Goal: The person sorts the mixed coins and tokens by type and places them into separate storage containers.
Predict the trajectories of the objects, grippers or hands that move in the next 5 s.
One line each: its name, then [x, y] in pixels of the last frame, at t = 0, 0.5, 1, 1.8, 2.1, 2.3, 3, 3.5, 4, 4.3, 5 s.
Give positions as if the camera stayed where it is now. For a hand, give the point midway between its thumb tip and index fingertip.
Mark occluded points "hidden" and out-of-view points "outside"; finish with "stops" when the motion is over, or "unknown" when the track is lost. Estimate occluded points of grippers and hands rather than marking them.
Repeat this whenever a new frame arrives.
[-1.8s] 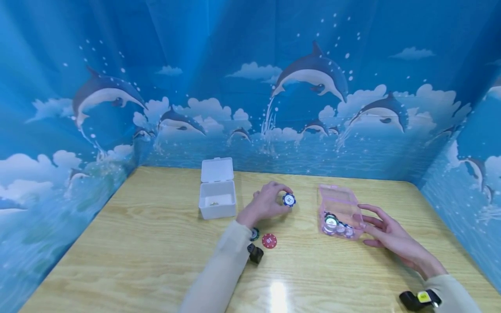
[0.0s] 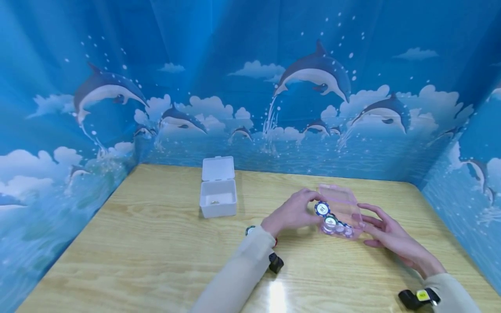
blue and white poker chip: [323, 209] [327, 210] [330, 210] [326, 222] stops
left hand: [326, 213] [331, 213] [332, 212] [331, 212] [324, 210] [321, 209] [304, 209] [294, 215] [284, 228] [276, 235] [271, 243]

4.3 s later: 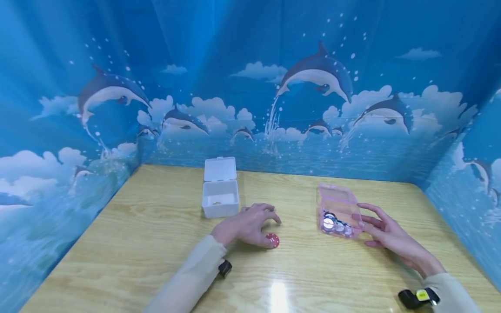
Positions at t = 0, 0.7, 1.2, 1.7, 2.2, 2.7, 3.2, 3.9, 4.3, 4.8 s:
red poker chip: [272, 240] [272, 240] [272, 240] [271, 240] [271, 239] [277, 227] [286, 219] [300, 216] [306, 215] [317, 216]
left hand: [278, 236] [273, 244] [272, 243] [273, 243] [272, 242] [279, 230] [287, 222] [302, 219] [308, 218] [319, 219]

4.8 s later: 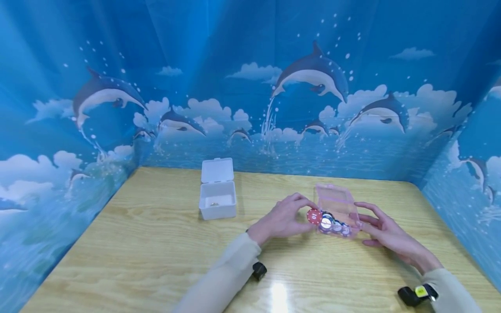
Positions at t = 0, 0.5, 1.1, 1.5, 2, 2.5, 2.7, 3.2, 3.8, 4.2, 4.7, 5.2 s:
red poker chip: [314, 217] [322, 212] [328, 210] [328, 211] hidden hidden hidden [326, 223] stops
left hand: [317, 219] [325, 214] [331, 212] [332, 213] [331, 213] [330, 214] [330, 214] [327, 214] [316, 216] [307, 217] [293, 215] [273, 214]

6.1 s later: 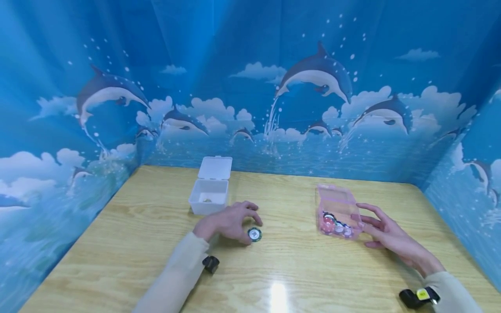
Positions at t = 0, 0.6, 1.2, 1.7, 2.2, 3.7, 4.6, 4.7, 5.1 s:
green and white poker chip: [254, 235] [255, 233] [256, 233] [254, 235] [255, 233] [287, 222] [312, 213] [315, 212] [323, 208]
left hand: [255, 236] [254, 237] [257, 236] [255, 238] [255, 238] [289, 227] [315, 216] [318, 215] [327, 213]

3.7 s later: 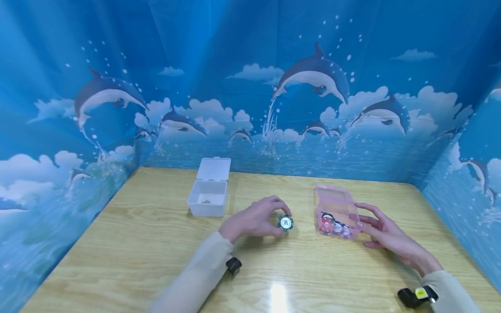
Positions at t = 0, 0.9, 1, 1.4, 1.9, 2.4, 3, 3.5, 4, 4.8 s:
green and white poker chip: [286, 223] [311, 213] [314, 212] [322, 209] [329, 209] [330, 210] [326, 214] stops
left hand: [288, 228] [313, 216] [317, 215] [325, 214] [332, 212] [333, 213] [333, 210] [322, 206] [304, 207] [276, 209]

